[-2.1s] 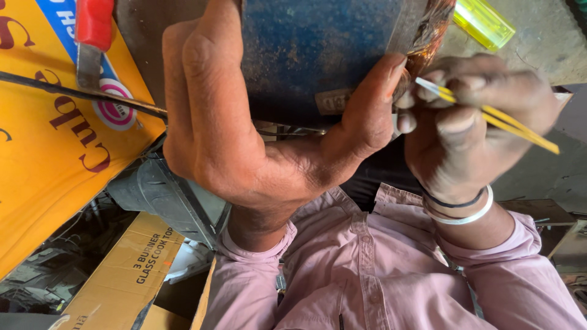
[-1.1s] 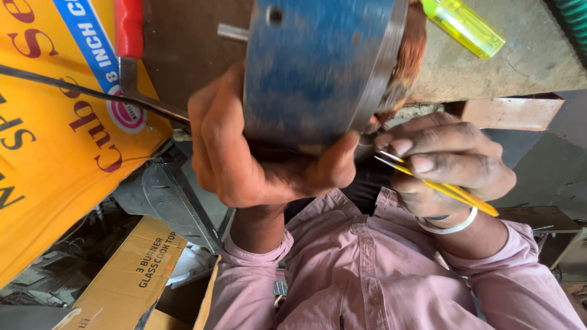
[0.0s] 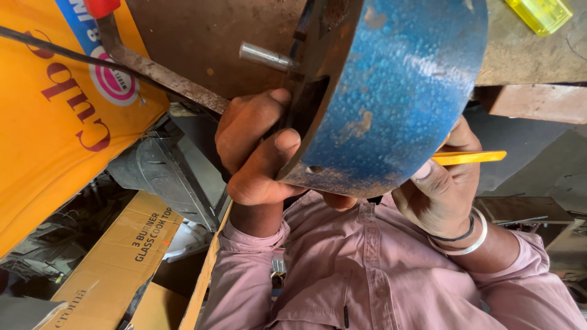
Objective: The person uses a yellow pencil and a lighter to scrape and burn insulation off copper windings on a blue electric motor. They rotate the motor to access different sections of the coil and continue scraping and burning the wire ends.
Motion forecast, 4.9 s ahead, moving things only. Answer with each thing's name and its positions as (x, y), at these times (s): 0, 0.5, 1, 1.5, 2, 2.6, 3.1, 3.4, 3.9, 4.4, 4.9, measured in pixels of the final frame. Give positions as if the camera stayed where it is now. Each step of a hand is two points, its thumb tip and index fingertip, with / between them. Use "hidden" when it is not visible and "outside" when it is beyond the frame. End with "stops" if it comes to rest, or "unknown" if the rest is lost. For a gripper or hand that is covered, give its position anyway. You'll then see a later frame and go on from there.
blue electric motor with copper windings: (385, 87) (391, 93) (391, 104) (392, 102) (385, 104) (362, 97) (324, 112) (303, 152) (317, 155) (316, 145) (326, 99)
yellow tweezers: (449, 159) (452, 164) (452, 171) (455, 170) (446, 184) (511, 133) (516, 155) (547, 213) (543, 190) (546, 187) (538, 133)
left hand: (357, 202)/(279, 133) (354, 205)/(278, 136) (362, 207)/(287, 138) (355, 203)/(286, 132) (355, 211)/(282, 140) (361, 190)/(263, 105) (270, 216)/(187, 95) (260, 230)/(192, 103) (308, 211)/(197, 114) (292, 212)/(204, 104) (322, 157)/(210, 69)
right hand: (417, 162)/(418, 137) (421, 167)/(421, 141) (422, 171)/(429, 154) (423, 169)/(434, 161) (412, 193)/(429, 172) (481, 140)/(490, 113) (513, 169)/(519, 136) (528, 214)/(534, 192) (529, 194)/(550, 163) (513, 207)/(548, 167) (521, 150)/(537, 122)

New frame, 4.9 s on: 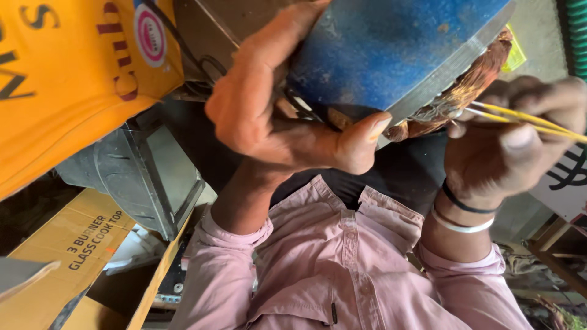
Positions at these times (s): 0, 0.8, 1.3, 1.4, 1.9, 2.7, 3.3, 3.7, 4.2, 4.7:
blue electric motor with copper windings: (404, 50) (404, 59) (407, 58) (409, 58) (414, 61) (410, 61) (415, 50) (423, 43) stops
yellow tweezers: (527, 121) (471, 211) (472, 210) (474, 210) (481, 217) (480, 221) (537, 176) (515, 222) (522, 215) (514, 216)
left hand: (380, 110)/(301, 12) (400, 104)/(311, 4) (405, 102)/(318, 7) (407, 101)/(321, 10) (414, 97)/(330, 9) (413, 98)/(328, 9) (407, 92)/outside (399, 95)/outside (396, 102)/(350, 1) (395, 102)/(350, 10)
right hand: (517, 133)/(524, 115) (439, 187)/(457, 175) (440, 189)/(459, 169) (444, 188)/(462, 165) (453, 194)/(469, 169) (466, 172)/(478, 145) (504, 185)/(517, 161) (508, 193)/(504, 165) (508, 181)/(509, 147) (485, 183)/(490, 171)

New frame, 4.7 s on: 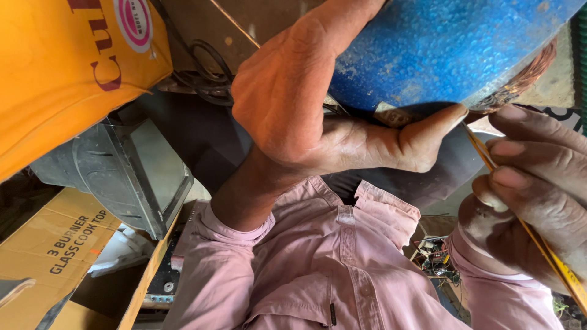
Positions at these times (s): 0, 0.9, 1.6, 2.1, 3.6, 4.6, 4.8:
blue electric motor with copper windings: (448, 41) (450, 41) (445, 46) (447, 57) (414, 76) (440, 46) (400, 43)
yellow tweezers: (527, 220) (525, 229) (559, 154) (539, 118) hidden (529, 128) (527, 159)
left hand: (410, 102)/outside (406, 105)/outside (433, 105)/outside (415, 119)/outside (438, 115)/(314, 17) (404, 133)/outside (377, 158)/(271, 48)
right hand: (497, 184)/(504, 174) (478, 188)/(493, 172) (563, 154)/(563, 138) (540, 130)/(515, 113) (549, 98)/(506, 82) (515, 140)/(500, 115) (487, 157)/(485, 131)

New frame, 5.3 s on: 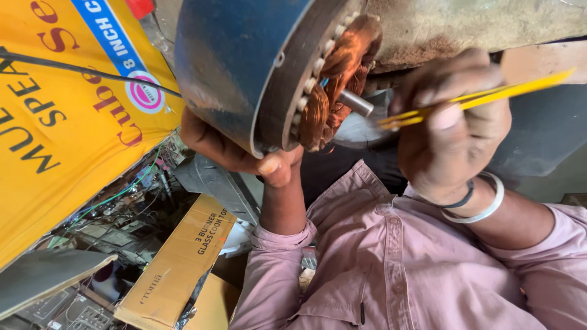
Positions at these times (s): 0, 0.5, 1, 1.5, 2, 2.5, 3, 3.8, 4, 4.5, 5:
blue electric motor with copper windings: (275, 69) (256, 69) (264, 72) (267, 72) (277, 74) (272, 76) (280, 37) outside outside outside outside
yellow tweezers: (477, 99) (349, 176) (347, 174) (390, 174) (421, 140) (394, 169) (519, 122) (350, 145) (307, 124) (386, 156) outside
left hand: (268, 166)/(200, 100) (254, 171)/(195, 98) (261, 172)/(199, 100) (259, 169)/(200, 97) (261, 166)/(203, 93) (231, 137)/(171, 64) (204, 67)/(177, 28) (195, 51)/(158, 4) (200, 50)/outside (201, 44)/outside (188, 56)/(156, 5)
right hand: (428, 125)/(423, 108) (344, 126)/(320, 108) (332, 120)/(318, 108) (345, 129)/(369, 110) (339, 123)/(349, 103) (339, 128)/(346, 104) (449, 98)/(458, 89) (317, 96)/(314, 61) (274, 88)/(264, 47) (345, 69)/(362, 45) outside

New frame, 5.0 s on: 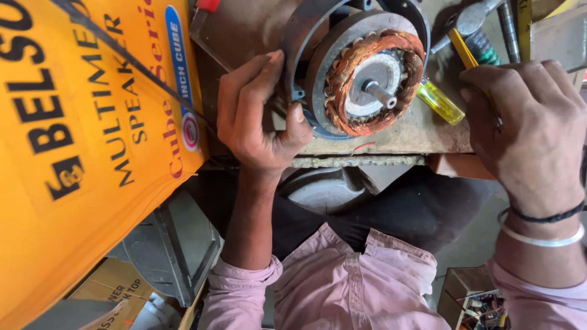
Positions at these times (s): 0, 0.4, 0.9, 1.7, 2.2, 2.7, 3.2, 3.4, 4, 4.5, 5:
blue electric motor with copper windings: (358, 64) (359, 71) (362, 69) (357, 80) (360, 80) (354, 83) (351, 85) (351, 86) (352, 86) (348, 82) (352, 80)
yellow tweezers: (471, 66) (452, 79) (463, 69) stops
yellow-green lighter: (439, 101) (439, 101) (431, 96) (431, 132) (433, 128) (440, 134) (415, 139) (407, 137) (414, 140) (404, 134) (407, 135)
left hand: (304, 98)/(277, 57) (302, 102)/(277, 59) (301, 103)/(277, 59) (301, 103)/(274, 64) (302, 101)/(275, 65) (303, 104)/(275, 68) (303, 105)/(274, 68) (303, 104)/(272, 68) (305, 103)/(274, 69) (305, 99)/(273, 66) (307, 98)/(275, 64)
right hand: (480, 98)/(484, 93) (480, 105)/(474, 102) (424, 112)/(442, 82) (421, 167)/(410, 136) (419, 153)/(435, 126) (410, 140)/(431, 121) (378, 141)/(396, 116) (376, 139)/(392, 115) (383, 139)/(404, 119) (371, 130)/(384, 113) (372, 132)/(390, 116)

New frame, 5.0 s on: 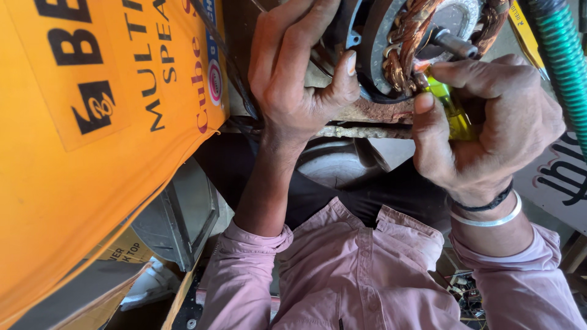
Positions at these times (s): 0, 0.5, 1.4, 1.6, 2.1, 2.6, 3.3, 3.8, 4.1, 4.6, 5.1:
blue electric motor with copper windings: (422, 26) (421, 29) (426, 38) (428, 37) (425, 32) (434, 22) (440, 10) stops
yellow-green lighter: (449, 106) (446, 107) (511, 120) (512, 126) (523, 134) (463, 95) (453, 84) (452, 81) (449, 82) (514, 103) (512, 86)
left hand: (359, 48)/outside (358, 49)/outside (360, 55)/(331, 4) (357, 55)/(330, 4) (355, 53)/outside (360, 48)/outside (364, 42)/outside (364, 42)/outside (364, 43)/outside (364, 42)/outside (362, 41)/outside
right hand: (428, 94)/(452, 77) (427, 97)/(452, 77) (518, 132)/(523, 123) (490, 127)/(502, 120) (480, 130)/(544, 113) (434, 94)/(492, 112) (421, 83)/(487, 113) (424, 83)/(487, 115) (421, 85)/(487, 114) (463, 102)/(537, 98) (498, 85)/(536, 69)

